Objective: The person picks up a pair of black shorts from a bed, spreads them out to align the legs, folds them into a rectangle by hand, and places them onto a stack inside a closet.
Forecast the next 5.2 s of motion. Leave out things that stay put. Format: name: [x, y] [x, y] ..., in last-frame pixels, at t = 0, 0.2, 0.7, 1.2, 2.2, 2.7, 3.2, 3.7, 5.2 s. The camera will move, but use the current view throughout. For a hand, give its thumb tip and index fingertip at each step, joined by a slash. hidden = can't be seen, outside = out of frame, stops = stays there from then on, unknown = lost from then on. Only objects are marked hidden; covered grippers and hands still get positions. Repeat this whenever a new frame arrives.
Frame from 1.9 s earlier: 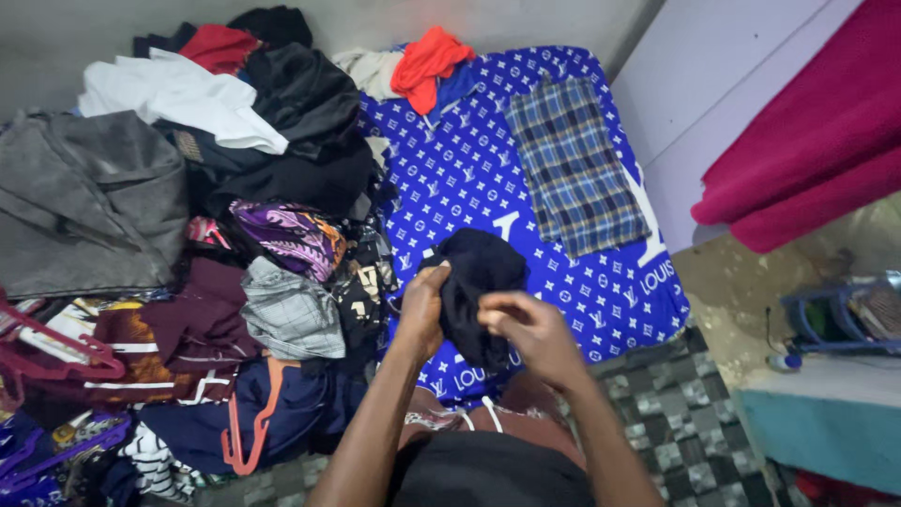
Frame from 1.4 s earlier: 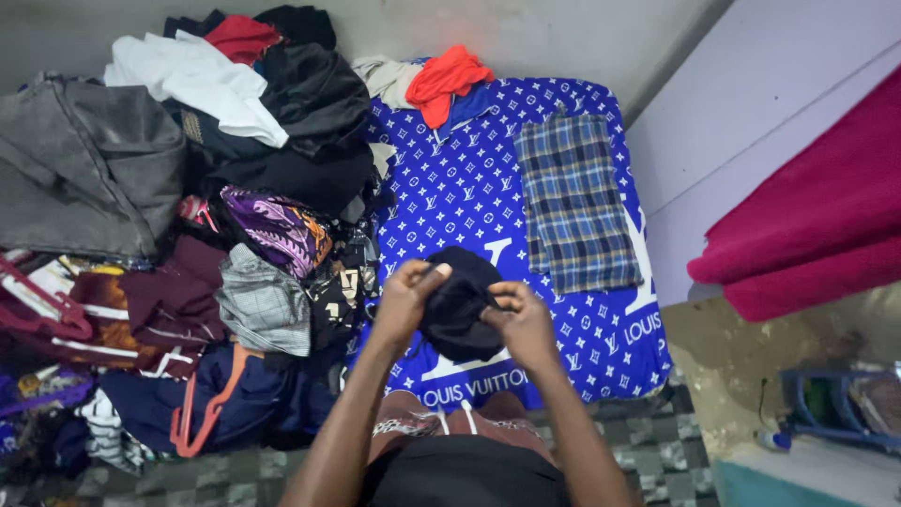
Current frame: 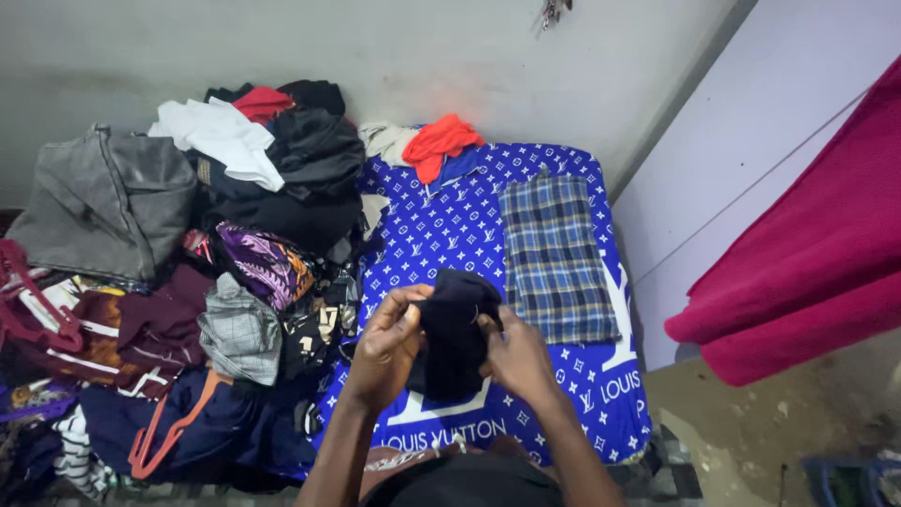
black shorts: [453, 335] [448, 337] [454, 344] [448, 343] [471, 330] [580, 313] [486, 354] [462, 316] [445, 357]
left hand: [412, 305]/[425, 292] [413, 320]/[431, 309] [447, 293]/[430, 287] [442, 308]/[458, 304] [459, 302]/[477, 297] [444, 276]/[459, 271] [552, 449]/[582, 418] [424, 316]/[443, 332] [430, 284]/[459, 292]
right hand: [482, 320]/[488, 319] [472, 326]/[465, 334] [493, 324]/[493, 306] [484, 316]/[477, 299] [526, 328]/[518, 313] [604, 337]/[599, 320] [547, 330]/[537, 306] [420, 388]/[402, 354] [461, 354]/[485, 315]

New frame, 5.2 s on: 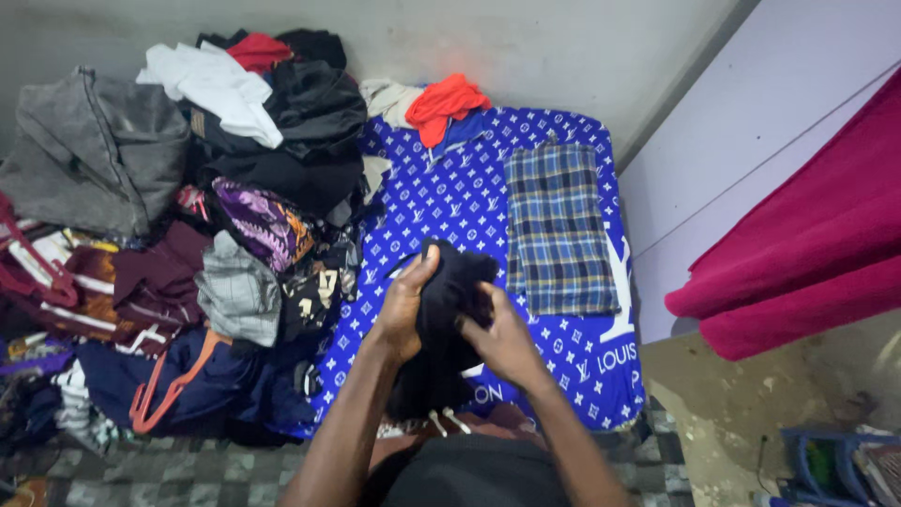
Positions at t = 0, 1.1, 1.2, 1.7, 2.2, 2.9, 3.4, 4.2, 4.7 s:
black shorts: [445, 321] [457, 291] [451, 318] [479, 320] [432, 311] [466, 328] [441, 326] [485, 321] [457, 351]
left hand: [432, 247]/[461, 256] [410, 263]/[416, 275] [425, 260]/[435, 265] [475, 287]/[485, 282] [387, 276]/[357, 266] [462, 285]/[474, 285] [416, 260]/[418, 257] [478, 290]/[471, 283] [477, 278]/[486, 277]
right hand: [460, 320]/[485, 283] [547, 244]/[559, 222] [518, 278]/[509, 270] [479, 307]/[464, 304] [545, 250]/[535, 263] [476, 318]/[464, 301] [477, 339]/[481, 327] [503, 242]/[512, 242] [474, 272]/[470, 258]

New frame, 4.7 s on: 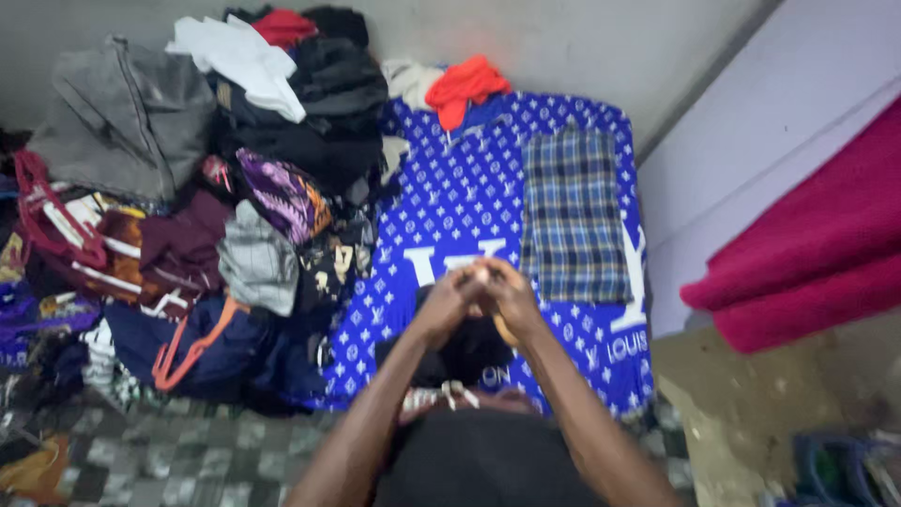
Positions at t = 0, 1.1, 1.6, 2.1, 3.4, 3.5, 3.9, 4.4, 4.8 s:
black shorts: [462, 355] [442, 330] [423, 300] [466, 326] [471, 313] [469, 316] [477, 314] [487, 302] [476, 299]
left hand: [484, 282]/[493, 281] [351, 359]/[361, 360] [408, 285]/[419, 290] [449, 294]/[442, 299] [445, 255]/[461, 254] [436, 250]/[451, 255] [452, 241]/[455, 244] [489, 282]/[494, 262] [446, 271]/[466, 263]
right hand: [482, 275]/[477, 261] [396, 344]/[395, 340] [423, 356]/[425, 347] [497, 301]/[485, 301] [498, 326]/[493, 319] [505, 321]/[498, 320] [518, 304]/[518, 306] [524, 270]/[509, 268] [494, 307]/[517, 294]

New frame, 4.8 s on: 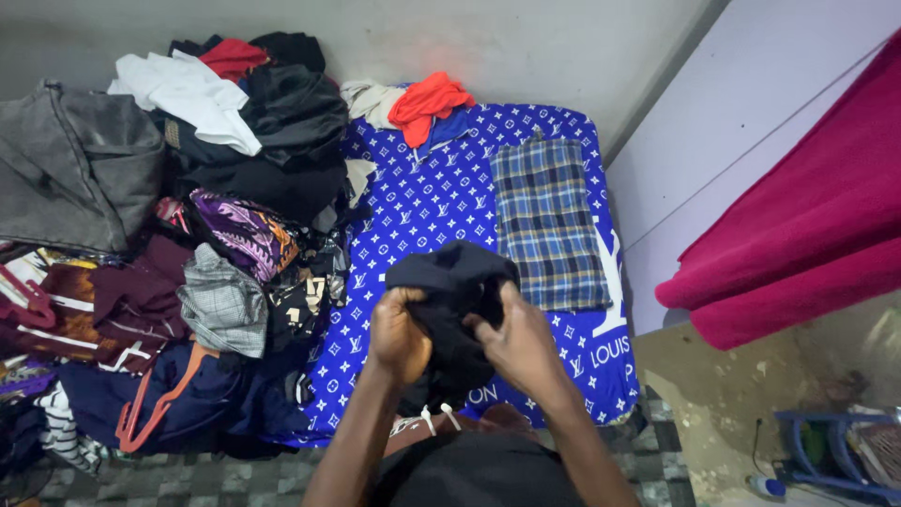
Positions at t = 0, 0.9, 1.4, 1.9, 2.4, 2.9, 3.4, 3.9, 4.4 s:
black shorts: [450, 313] [458, 342] [449, 335] [454, 351] [458, 345] [503, 328] [521, 336] [506, 303] [472, 330]
left hand: [417, 286]/[437, 276] [468, 293]/[466, 272] [430, 267]/[446, 274] [474, 306]/[458, 268] [439, 287]/[440, 271] [440, 294]/[437, 309] [523, 325]/[543, 303] [438, 282]/[470, 286] [443, 340]/[457, 305]
right hand: [470, 319]/[493, 302] [495, 317]/[499, 303] [495, 322]/[495, 290] [524, 290]/[514, 285] [516, 292]/[504, 270] [548, 295]/[529, 291] [570, 322]/[540, 307] [495, 356]/[486, 332] [526, 325]/[518, 307]

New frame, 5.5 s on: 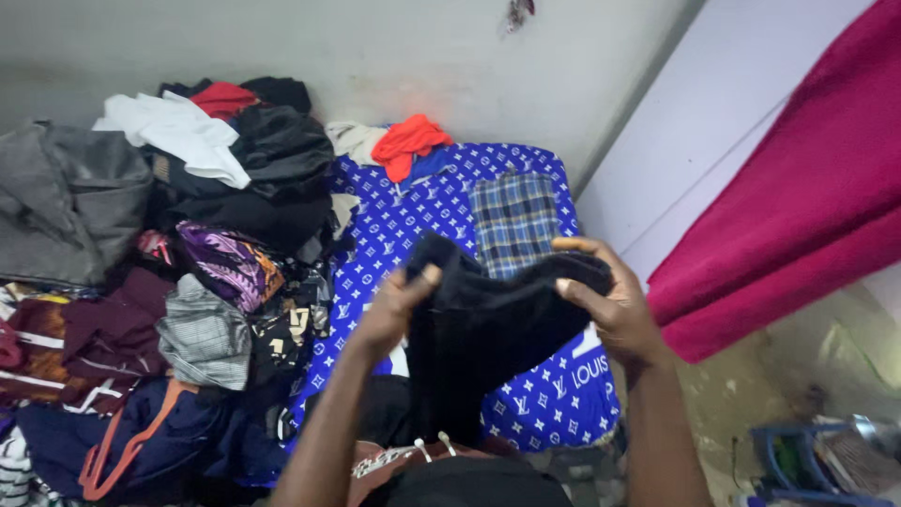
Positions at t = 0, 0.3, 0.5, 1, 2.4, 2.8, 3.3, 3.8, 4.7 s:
black shorts: [476, 321] [435, 301] [431, 308] [477, 342] [410, 189] [448, 207] [436, 228] [436, 231] [428, 240]
left hand: [433, 273]/[445, 270] [410, 233]/[414, 201] [417, 241]/[434, 200] [484, 318]/[450, 236] outside [277, 44]/[298, 50] [322, 155]/[292, 136] [344, 127]/[357, 135] [396, 150]/[389, 105]
right hand: [561, 286]/[556, 251] [524, 364]/[507, 306] [463, 329]/[464, 290] [527, 243]/[518, 231] [586, 117]/[535, 63] outside [571, 122]/[575, 104] [523, 110]/[543, 100] [452, 201]/[457, 145]

